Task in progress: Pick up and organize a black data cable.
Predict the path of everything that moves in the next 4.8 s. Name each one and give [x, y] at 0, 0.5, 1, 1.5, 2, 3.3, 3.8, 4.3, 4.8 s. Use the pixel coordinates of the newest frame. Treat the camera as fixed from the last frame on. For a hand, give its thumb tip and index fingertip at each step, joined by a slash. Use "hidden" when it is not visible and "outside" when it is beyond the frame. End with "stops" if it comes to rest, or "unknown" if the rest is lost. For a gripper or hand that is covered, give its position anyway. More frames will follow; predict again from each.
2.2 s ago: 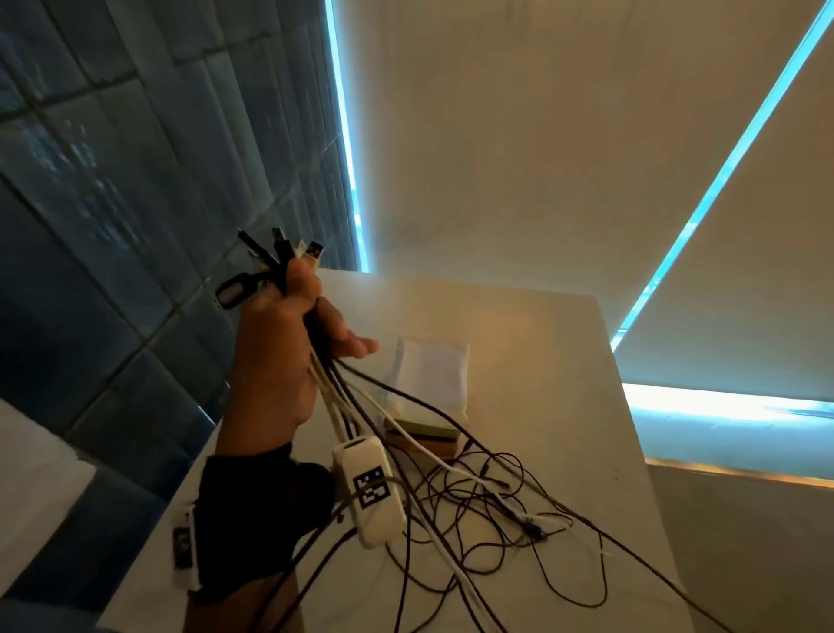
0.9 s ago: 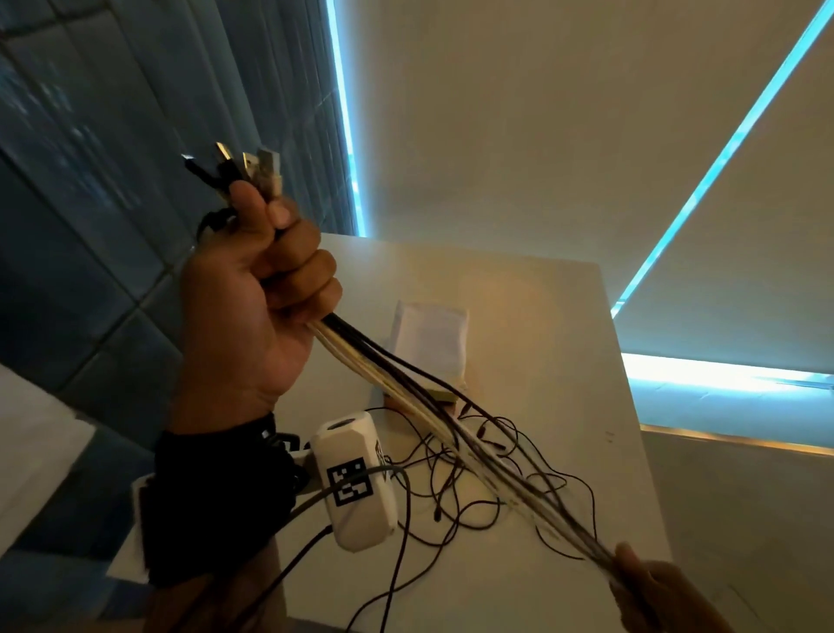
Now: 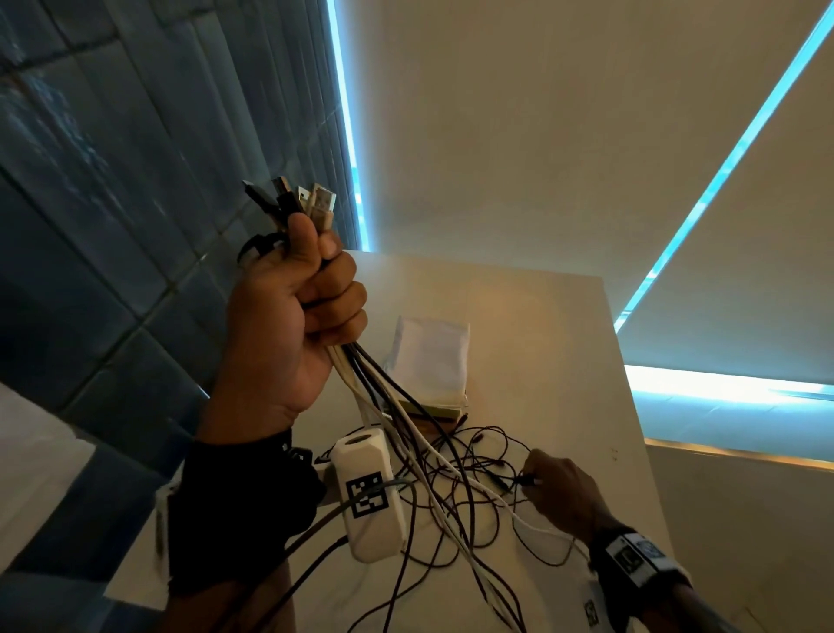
bundle of black and white cables: [358, 372] [405, 371] [408, 383] [395, 368] [368, 378] [358, 377] [378, 375] [370, 372] [347, 378]
black data cable: [489, 483] [506, 416] [461, 425] [443, 397] [443, 439] [435, 445] [409, 334] [416, 410] [422, 390]
left hand: [301, 218]/[328, 261] [409, 252]/[411, 287] [430, 266]/[442, 301] [356, 242]/[375, 284] [321, 230]/[335, 277] [305, 230]/[330, 274] [337, 252]/[378, 248] [317, 232]/[337, 279] [304, 238]/[328, 275]
right hand: [524, 479]/[526, 475] [509, 328]/[487, 318] [447, 322]/[437, 338] [447, 369]/[444, 391] [467, 415]/[464, 433] [452, 408]/[449, 430] [426, 328]/[417, 349] [431, 387]/[427, 407] [465, 365]/[456, 374]

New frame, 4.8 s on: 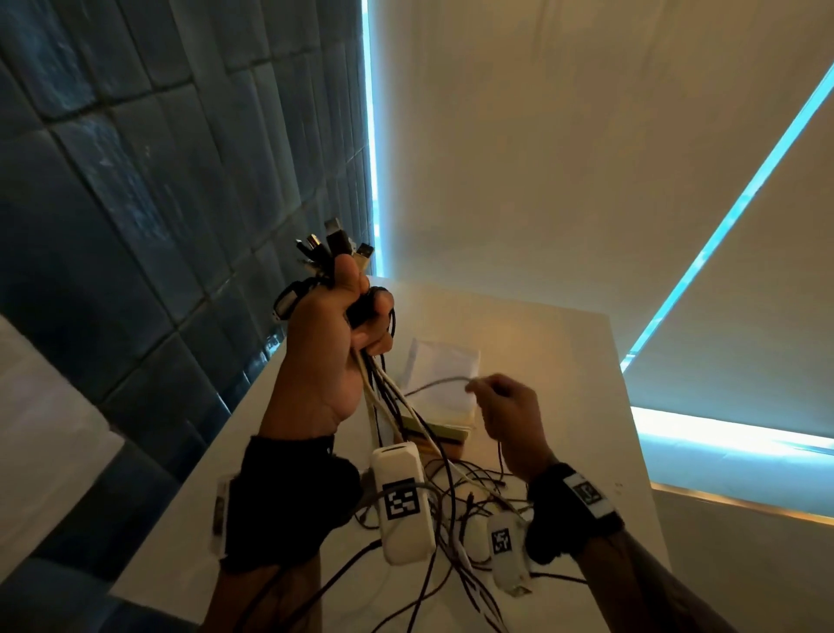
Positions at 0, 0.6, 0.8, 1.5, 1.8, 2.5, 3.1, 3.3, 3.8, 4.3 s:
bundle of black and white cables: [375, 378] [398, 366] [390, 365] [398, 379] [400, 356] [379, 369] [407, 379] [393, 352] [380, 370] [398, 377]
black data cable: [450, 380] [432, 364] [436, 382] [449, 311] [424, 354] [435, 397] [425, 319] [412, 347] [425, 387] [429, 279]
left hand: [348, 255]/[366, 287] [352, 246]/[379, 278] [340, 243]/[364, 279] [379, 268]/[398, 297] [363, 249]/[388, 272] [353, 244]/[368, 286] [383, 263]/[412, 273] [346, 240]/[373, 271] [346, 249]/[357, 288] [369, 258]/[388, 269]
right hand: [475, 383]/[466, 391] [441, 368]/[435, 385] [448, 392]/[442, 410] [464, 325]/[460, 333] [434, 369]/[436, 374] [453, 422]/[449, 432] [438, 328]/[435, 338] [432, 370]/[429, 376] [447, 411]/[440, 424] [456, 296]/[439, 297]

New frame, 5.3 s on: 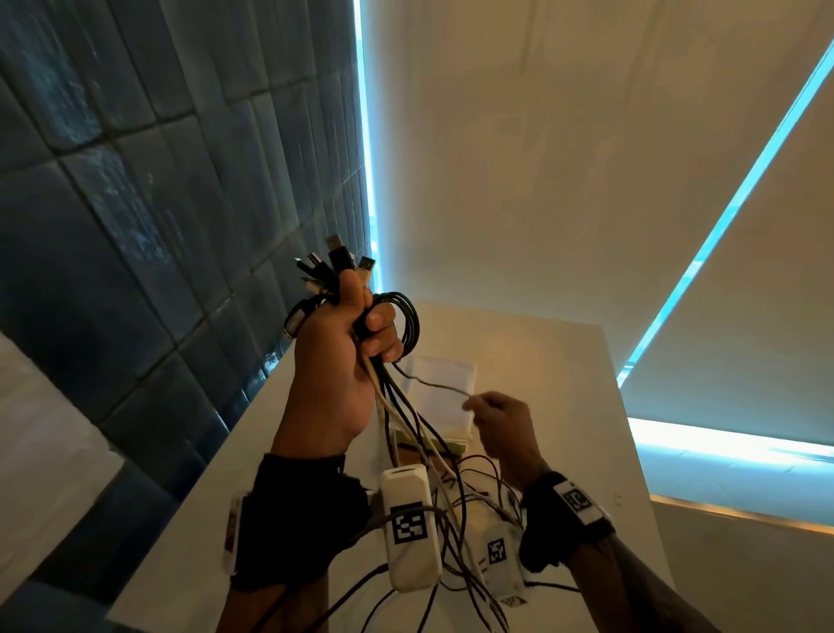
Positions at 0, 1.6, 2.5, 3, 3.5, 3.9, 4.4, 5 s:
bundle of black and white cables: [386, 389] [399, 396] [375, 374] [400, 380] [425, 386] [444, 391] hidden hidden
black data cable: [424, 381] [432, 293] [461, 369] [464, 368] [468, 366] [471, 365] hidden hidden
left hand: [350, 273]/[363, 306] [376, 292]/[403, 297] [338, 264]/[377, 274] unknown
right hand: [473, 402]/[462, 411] [459, 323]/[446, 328] [555, 414]/[542, 425] unknown

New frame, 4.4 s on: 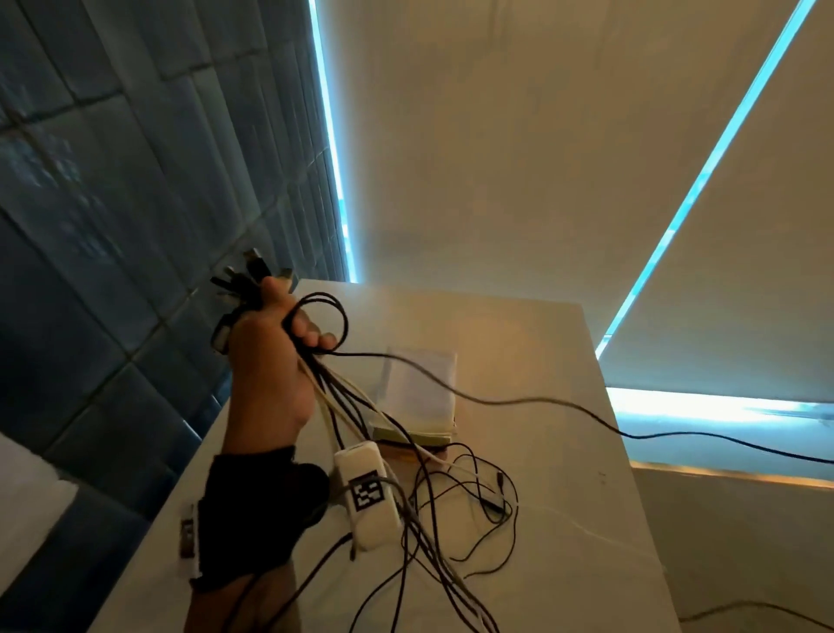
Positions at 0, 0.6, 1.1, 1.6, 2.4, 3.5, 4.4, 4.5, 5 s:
bundle of black and white cables: hidden hidden [405, 404] [417, 392] [400, 407] [369, 412] [396, 420] [405, 420] [376, 399]
black data cable: hidden hidden [491, 372] [549, 452] hidden hidden hidden hidden hidden
black data cable: [482, 509] [482, 509] [482, 509] [482, 509] [482, 509] [482, 495] [449, 435] [449, 426] [429, 415]

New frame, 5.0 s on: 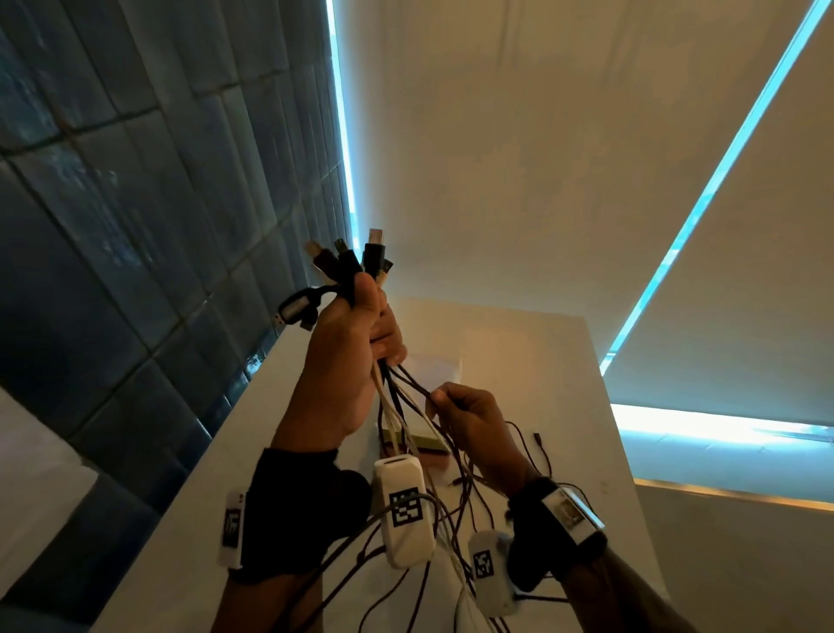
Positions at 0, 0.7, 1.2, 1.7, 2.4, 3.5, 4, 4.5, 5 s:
bundle of black and white cables: [388, 388] [372, 404] [377, 386] [349, 389] [352, 386] [332, 406] [336, 394] [328, 408] [347, 404]
black data cable: [437, 405] [426, 355] [422, 405] [405, 424] [375, 378] [362, 327] [377, 395] [387, 358] [414, 328]
left hand: [363, 272]/[379, 312] [359, 292]/[386, 320] [334, 267]/[356, 310] [314, 262]/[338, 304] [297, 273]/[325, 308] [296, 287]/[325, 316] [292, 269]/[317, 313] [295, 282]/[315, 321] [321, 292]/[348, 323]
right hand: [435, 392]/[430, 418] [460, 342]/[447, 356] [418, 401]/[415, 421] [417, 429]/[412, 445] [381, 385]/[376, 399] [373, 326]/[362, 344] [393, 402]/[386, 416] [414, 389]/[408, 398] [365, 365]/[377, 387]

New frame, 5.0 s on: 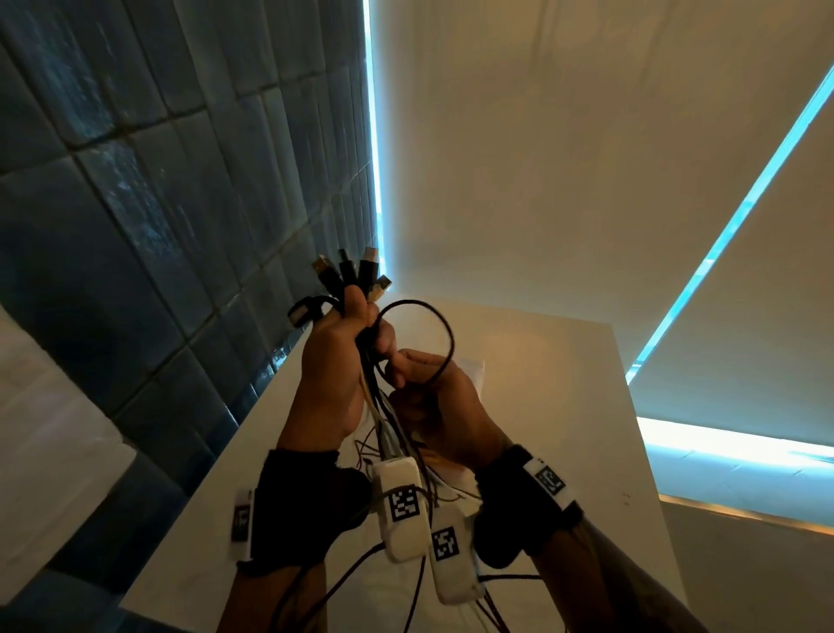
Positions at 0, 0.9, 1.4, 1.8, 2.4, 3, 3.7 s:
bundle of black and white cables: [375, 398] [358, 383] [372, 402] [375, 379] [366, 395] [385, 374] [364, 381]
black data cable: [446, 326] [405, 389] [389, 334] [399, 361] [416, 404] [408, 358] [411, 406]
left hand: [355, 288]/[380, 319] [311, 276]/[333, 308] [338, 294]/[360, 310] [337, 266]/[353, 306] [334, 279]/[350, 316] [355, 280]/[375, 309] [332, 266]/[353, 303]
right hand: [393, 361]/[405, 383] [436, 405]/[428, 419] [388, 352]/[386, 364] [402, 383]/[399, 403] [442, 415]/[440, 428] [412, 378]/[410, 393] [436, 428]/[432, 442]

